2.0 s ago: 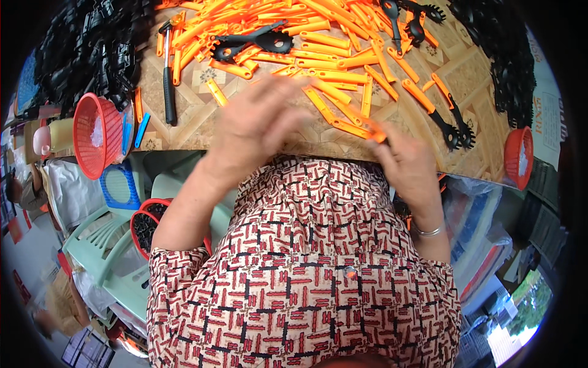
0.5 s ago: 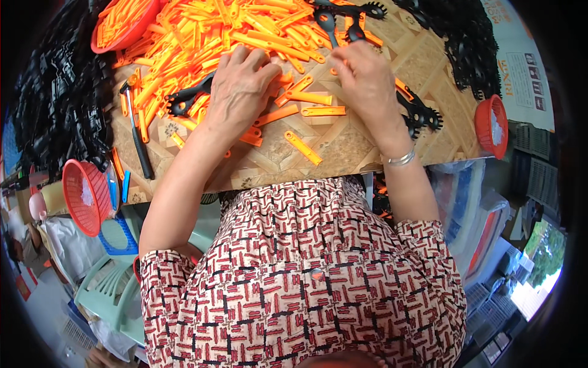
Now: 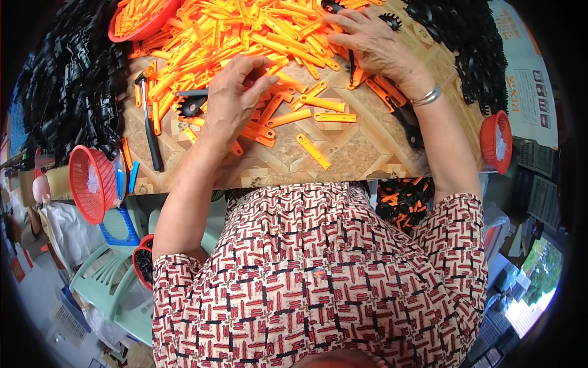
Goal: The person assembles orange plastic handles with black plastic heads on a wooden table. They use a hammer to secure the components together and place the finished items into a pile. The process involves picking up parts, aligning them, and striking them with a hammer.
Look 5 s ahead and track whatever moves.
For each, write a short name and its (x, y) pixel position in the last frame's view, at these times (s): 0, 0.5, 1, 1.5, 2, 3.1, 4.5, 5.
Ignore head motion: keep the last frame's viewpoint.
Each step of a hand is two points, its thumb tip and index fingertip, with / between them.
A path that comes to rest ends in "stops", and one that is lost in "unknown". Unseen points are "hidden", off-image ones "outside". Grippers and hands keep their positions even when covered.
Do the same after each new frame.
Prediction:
black pasta server head: (352, 57) (337, 34) (311, 63) (323, 114) (326, 136) (302, 133) hidden hidden
orange plastic handle: (274, 69) (265, 70) (270, 63) (275, 74) (270, 109) (280, 121) (348, 95) (364, 76)
left hand: (273, 78)/(267, 66) (268, 79)/(264, 62) (259, 68)/(266, 62) (263, 86)/(269, 69) (263, 115)/(273, 96) (267, 126)/(280, 112) (325, 108)/(321, 107) (307, 39)/(302, 29)
right hand: (344, 42)/(334, 36) (334, 47)/(332, 30) (298, 70)/(290, 61) (313, 91)/(290, 99) (312, 115)/(288, 131) (302, 144)/(286, 137) (343, 95)/(334, 102) (346, 105)/(349, 88)

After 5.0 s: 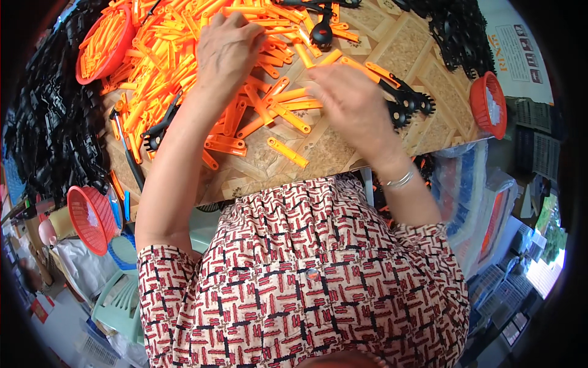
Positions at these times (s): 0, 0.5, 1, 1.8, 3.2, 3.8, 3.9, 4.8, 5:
black pasta server head: (322, 32) (320, 35) (300, 19) (278, 130) (361, 108) (359, 129) (359, 133) hidden hidden
black pasta server head: hidden hidden hidden hidden (180, 114) (193, 95) (197, 90) (187, 99) (201, 95)
orange plastic handle: (326, 61) (337, 87) stops
orange plastic handle: hidden (229, 56) (213, 98) (233, 113) (332, 87) (329, 112) (325, 114) hidden hidden
left hand: (263, 36)/(256, 27) (232, 74)/(237, 62) (220, 92)/(232, 84) (229, 117)/(222, 107) (171, 123)/(167, 108) (235, 109)/(241, 91) (257, 111)/(264, 98) (151, 142)/(158, 136) (169, 145)/(167, 137)
right hand: (311, 95)/(310, 77) (312, 18)/(320, 23) (297, 15)/(305, 14) (263, 118)/(248, 119) (364, 114)/(358, 92) (361, 135)/(362, 120) (360, 137)/(362, 124) (196, 95)/(196, 89) (211, 95)/(214, 93)

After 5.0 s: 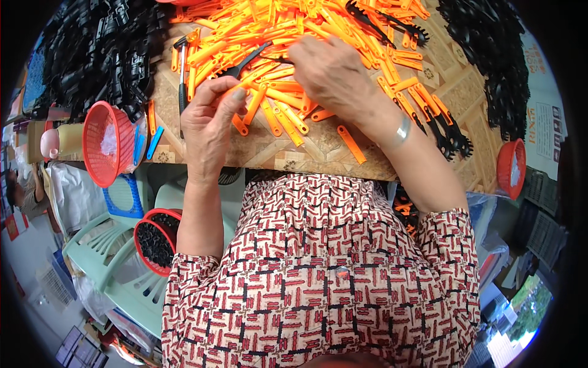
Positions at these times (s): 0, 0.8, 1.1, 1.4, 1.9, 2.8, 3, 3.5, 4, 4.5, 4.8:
small hammer with black grip: (182, 81) (182, 81) (182, 81) (182, 81) (182, 81) (182, 81) (182, 81) (182, 81) (182, 81) (175, 53) (338, 163)
black pasta server head: (288, 61) (359, 133) (359, 135) (361, 145) (351, 151) (380, 204) (380, 204) (378, 204) (382, 197) (377, 197) (372, 198)
orange plastic handle: (239, 86) (331, 120) (333, 123) (338, 133) (337, 147) (366, 154) (371, 168) (371, 173) (373, 151) (366, 146) (365, 142)
left hand: (242, 92)/(240, 84) (320, 121)/(325, 111) (324, 126)/(327, 113) (324, 133)/(330, 125) (327, 150)/(328, 138) (358, 168)/(372, 164) (366, 168)/(376, 161) (366, 170)/(379, 165) (209, 73)/(203, 63) (192, 74)/(185, 66) (308, 178)/(332, 155)
right hand: (298, 65)/(301, 64) (340, 140)/(339, 120) (345, 144)/(341, 121) (347, 155)/(340, 130) (358, 157)/(360, 150) (377, 185)/(363, 188) (376, 183)/(363, 186) (373, 183)/(363, 189) (378, 171)/(370, 186) (373, 167)/(362, 178) (369, 168)/(358, 177)

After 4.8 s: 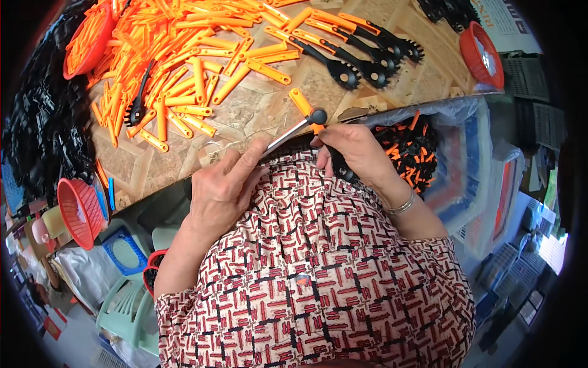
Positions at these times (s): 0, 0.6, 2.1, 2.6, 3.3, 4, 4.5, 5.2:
small hammer with black grip: (277, 143) (274, 143) (251, 55) (274, 54) (299, 59) (231, 77) (243, 106) (247, 107)
black pasta server head: (333, 65) (333, 65) (343, 148) (336, 156) (343, 160) (341, 162) (341, 163) (393, 161)
orange plastic handle: (281, 36) (281, 36) (309, 101) (309, 100) (317, 106) (315, 105) (314, 105) (369, 116)
left hand: (254, 172)/(264, 138) (249, 170)/(263, 138) (244, 70)/(243, 58) (294, 93)/(299, 72) (311, 89)/(307, 80) (229, 103)/(223, 80) (226, 139)/(236, 105) (236, 132)/(241, 112)
right hand: (320, 132)/(313, 147) (315, 135)/(315, 151) (336, 138)/(343, 138) (322, 135)/(317, 145) (327, 129)/(321, 143) (325, 124)/(322, 144) (325, 124)/(322, 145) (379, 136)/(377, 150)

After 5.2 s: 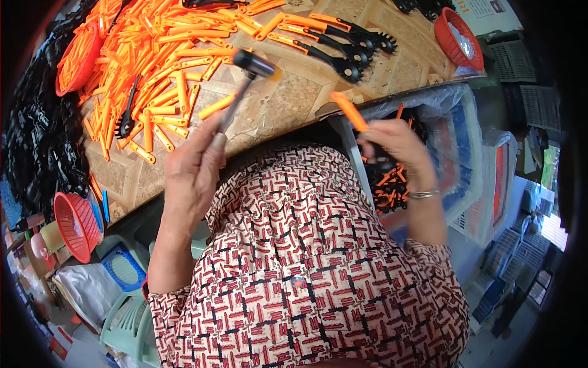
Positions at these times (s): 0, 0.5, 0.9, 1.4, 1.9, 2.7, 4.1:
small hammer with black grip: (230, 112) (224, 106) (231, 95) (256, 68) (269, 77) (279, 79) (260, 131)
black pasta server head: (336, 63) (320, 54) (318, 104) (320, 155) (319, 156) (324, 157) (326, 160)
orange plastic handle: (287, 40) (288, 39) (287, 87) (290, 110) (292, 114) (294, 111) (288, 108)
left hand: (220, 137)/(224, 117) (221, 126)/(216, 105) (229, 110)/(225, 94) (275, 91)/(267, 89) (287, 95)/(280, 94) (292, 96)/(282, 90) (233, 150)/(255, 125)
right hand: (363, 132)/(363, 146) (321, 60)/(320, 45) (321, 109)/(320, 96) (305, 140)/(308, 140) (300, 137)/(304, 146) (303, 127)/(304, 143) (302, 128)/(302, 137)

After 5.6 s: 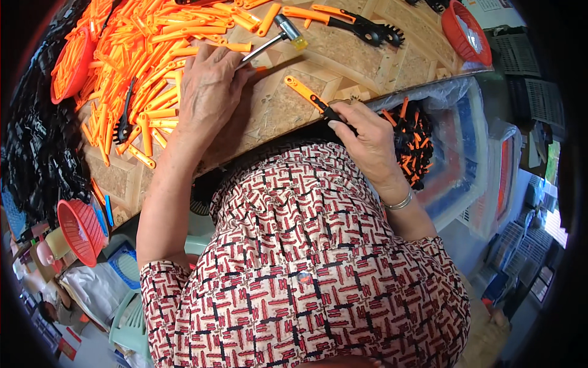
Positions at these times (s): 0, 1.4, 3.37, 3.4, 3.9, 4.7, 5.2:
small hammer with black grip: (247, 59) (256, 65) (202, 62) (205, 59) (288, 117) (257, 109) (198, 98)
black pasta server with orange handle: (332, 21) (332, 21) (330, 30) (330, 33) (324, 119) (320, 126) hidden
left hand: (248, 66)/(241, 61) (262, 93)/(262, 75) (216, 82)/(215, 69) (218, 78)/(216, 65) (263, 138)/(284, 110) (248, 131)/(263, 103) (212, 115)/(216, 94)
right hand: (334, 125)/(335, 108) (340, 131)/(334, 112) (340, 37)/(342, 30) (340, 40)/(342, 33) (324, 129)/(321, 129) (318, 134)/(316, 139) (438, 117)/(441, 114)

